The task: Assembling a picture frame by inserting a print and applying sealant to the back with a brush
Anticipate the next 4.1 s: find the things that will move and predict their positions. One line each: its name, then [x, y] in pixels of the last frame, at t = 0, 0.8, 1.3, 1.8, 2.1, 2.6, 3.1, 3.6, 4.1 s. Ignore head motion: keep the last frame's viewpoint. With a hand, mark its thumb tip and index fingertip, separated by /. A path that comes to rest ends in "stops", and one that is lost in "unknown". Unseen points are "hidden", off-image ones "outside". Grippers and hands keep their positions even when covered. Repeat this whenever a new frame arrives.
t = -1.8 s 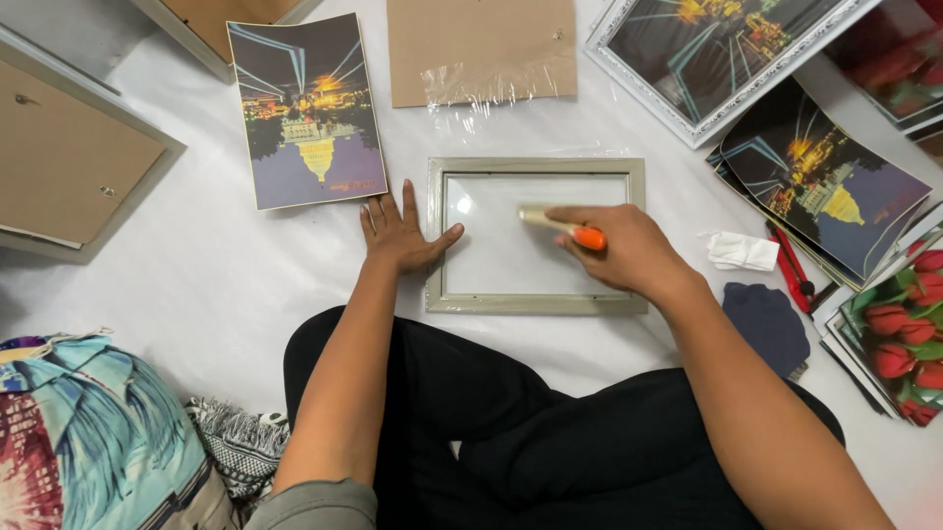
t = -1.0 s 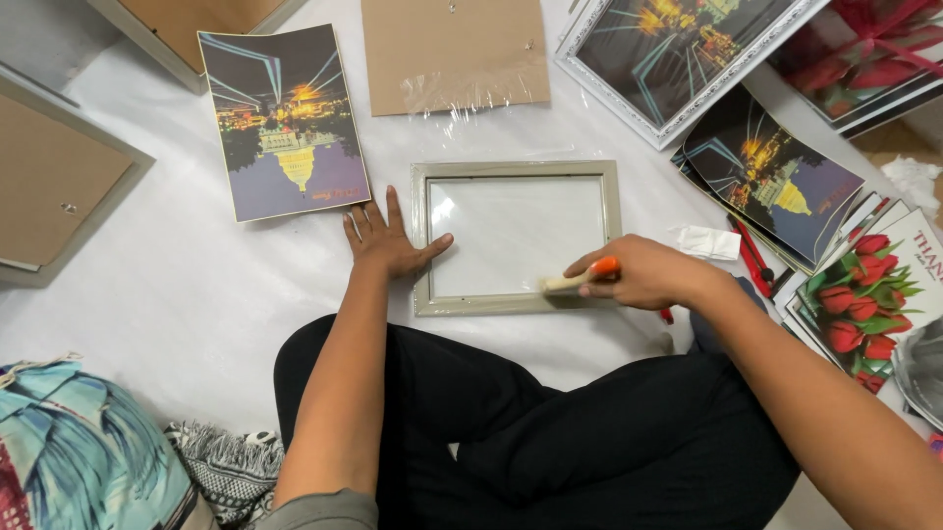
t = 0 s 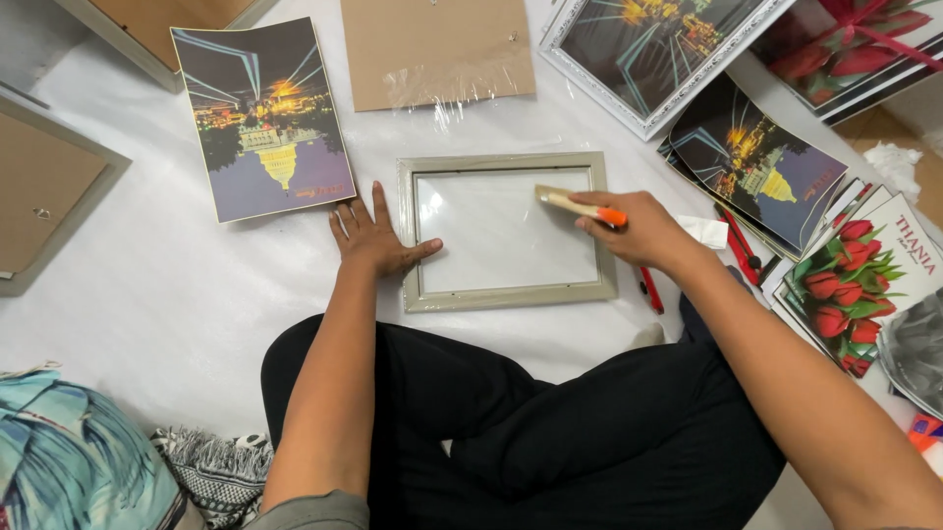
wooden brush with orange handle tip: [575, 206] [598, 253] [582, 251] [568, 206] [581, 256] [536, 196] [524, 194] [503, 222] [467, 245]
left hand: [443, 238]/[375, 186] [443, 240]/[376, 186] [443, 240]/[375, 186] [445, 242]/[379, 183] [400, 291]/[381, 196] [411, 303]/[378, 196] stops
right hand: [583, 224]/[568, 199] [591, 260]/[599, 258] [594, 270]/[572, 247] [579, 226]/[561, 198] [597, 264]/[574, 253] [540, 209]/[525, 182] [529, 205]/[507, 183] [503, 238]/[479, 217] [472, 257]/[448, 239]

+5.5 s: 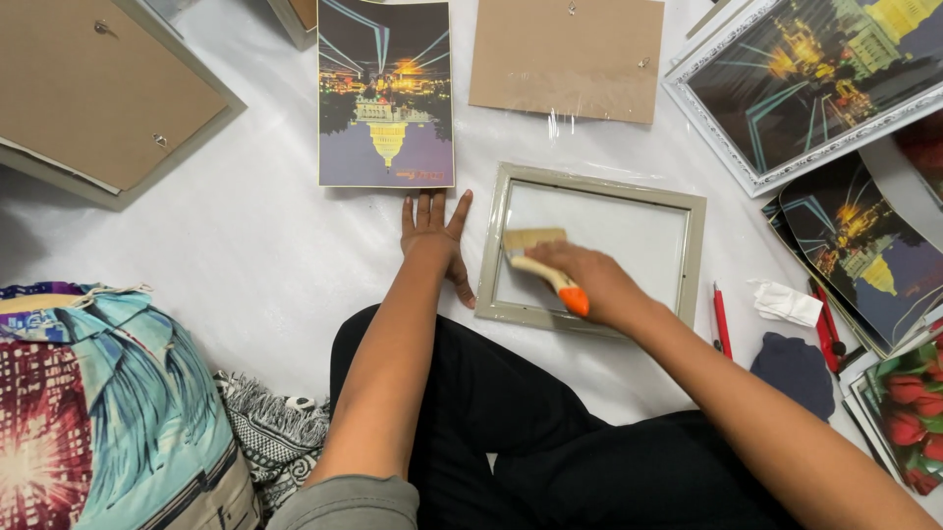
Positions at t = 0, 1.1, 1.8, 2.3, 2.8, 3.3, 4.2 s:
wooden brush with orange handle tip: [545, 266] [556, 214] [560, 255] [549, 234] [595, 220] [634, 241] [642, 312]
right hand: [542, 281]/[528, 255] [556, 221]/[542, 196] [562, 269]/[550, 242] [554, 246]/[536, 218] [603, 235]/[584, 206] [634, 257]/[620, 229] [652, 332]/[627, 313]

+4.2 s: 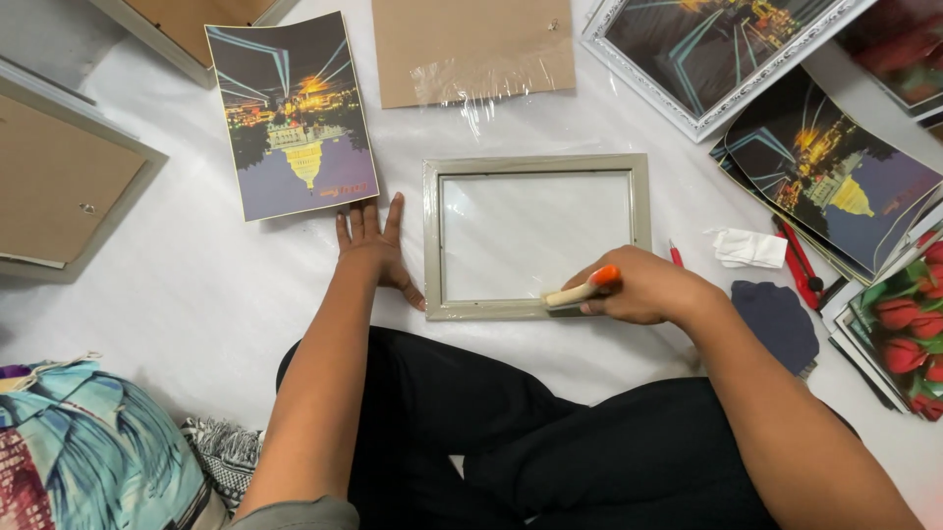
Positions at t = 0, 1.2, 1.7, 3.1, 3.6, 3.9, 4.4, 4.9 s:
wooden brush with orange handle tip: [579, 291] [641, 237] [642, 240] [550, 282] [528, 280] [531, 210] [484, 218] [467, 207]
right hand: [589, 310]/[566, 295] [641, 262]/[630, 240] [646, 262]/[634, 238] [565, 295]/[540, 278] [539, 293]/[522, 276] [538, 227]/[524, 202] [492, 230]/[475, 212] [473, 218]/[461, 201]

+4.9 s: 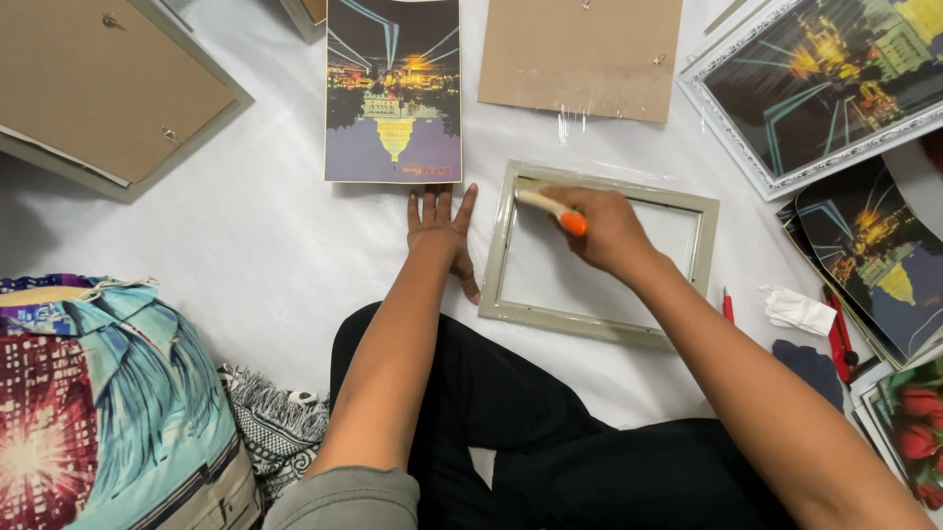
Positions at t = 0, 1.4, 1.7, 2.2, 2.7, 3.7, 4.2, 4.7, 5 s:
wooden brush with orange handle tip: [548, 208] [572, 258] [564, 275] [597, 288] [626, 290] [697, 283] [679, 284] [657, 265] [659, 257]
right hand: [553, 220]/[542, 200] [574, 277]/[553, 253] [574, 295]/[556, 272] [605, 308]/[591, 285] [635, 306]/[615, 283] [697, 303]/[687, 275] [699, 310]/[673, 278] [663, 287]/[658, 259] [660, 275]/[648, 246]

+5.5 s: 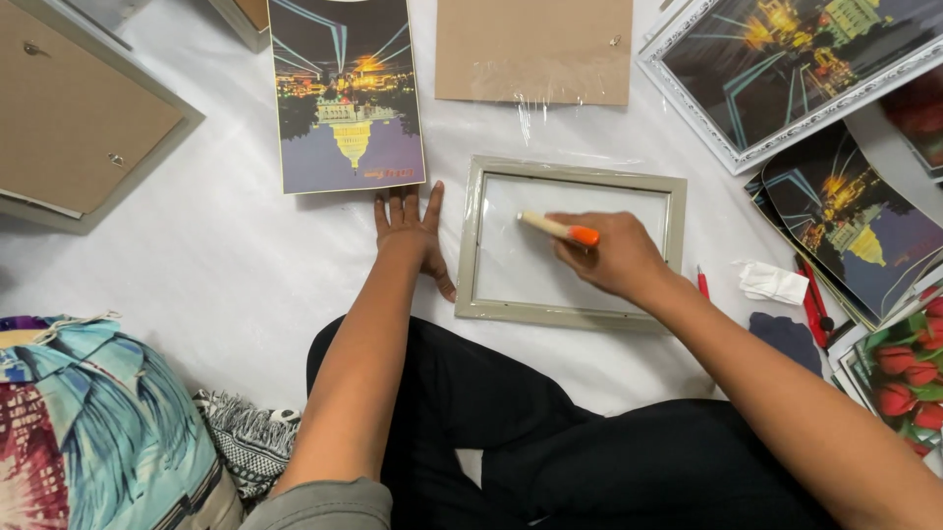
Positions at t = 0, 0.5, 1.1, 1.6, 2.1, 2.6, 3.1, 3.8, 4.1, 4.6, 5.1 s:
wooden brush with orange handle tip: [556, 228] [550, 251] [686, 270] [596, 282] [589, 276] [709, 190] [694, 211] [664, 293] [579, 272] [620, 261] [644, 260]
right hand: [562, 245]/[550, 226] [545, 272]/[535, 245] [689, 283]/[724, 286] [605, 303]/[595, 279] [594, 299]/[581, 273] [699, 202]/[707, 165] [680, 216]/[689, 182] [656, 296]/[669, 283] [575, 290]/[554, 260] [620, 281]/[601, 254] [646, 282]/[620, 257]

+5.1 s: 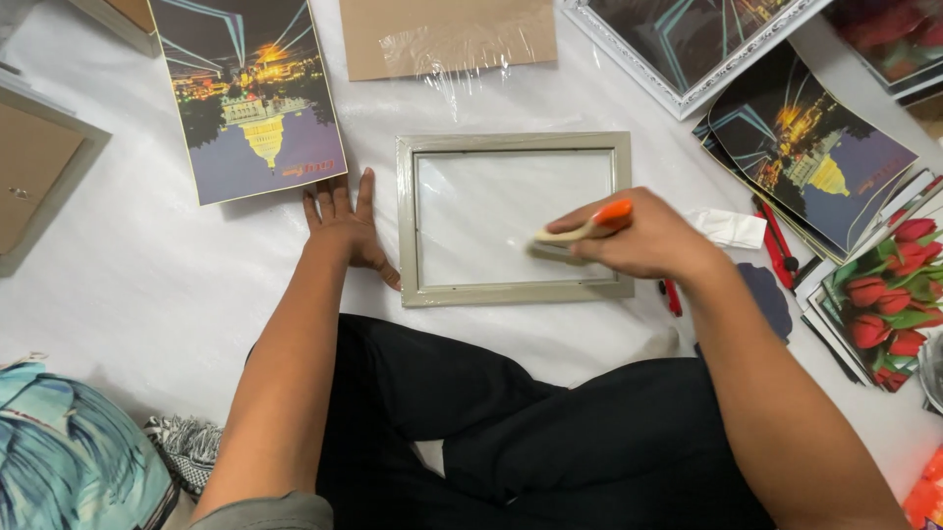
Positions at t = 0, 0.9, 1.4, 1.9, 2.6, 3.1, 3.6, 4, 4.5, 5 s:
wooden brush with orange handle tip: [578, 234] [644, 249] [617, 251] [607, 254] [618, 171] [477, 282] [564, 235] [619, 231] [614, 236] [645, 207]
right hand: [581, 258]/[554, 234] [647, 260]/[640, 239] [614, 256]/[621, 241] [600, 255]/[609, 246] [605, 192]/[614, 166] [486, 295]/[456, 274] [565, 256]/[546, 230] [641, 253]/[620, 230] [637, 252]/[610, 240] [640, 213]/[654, 202]

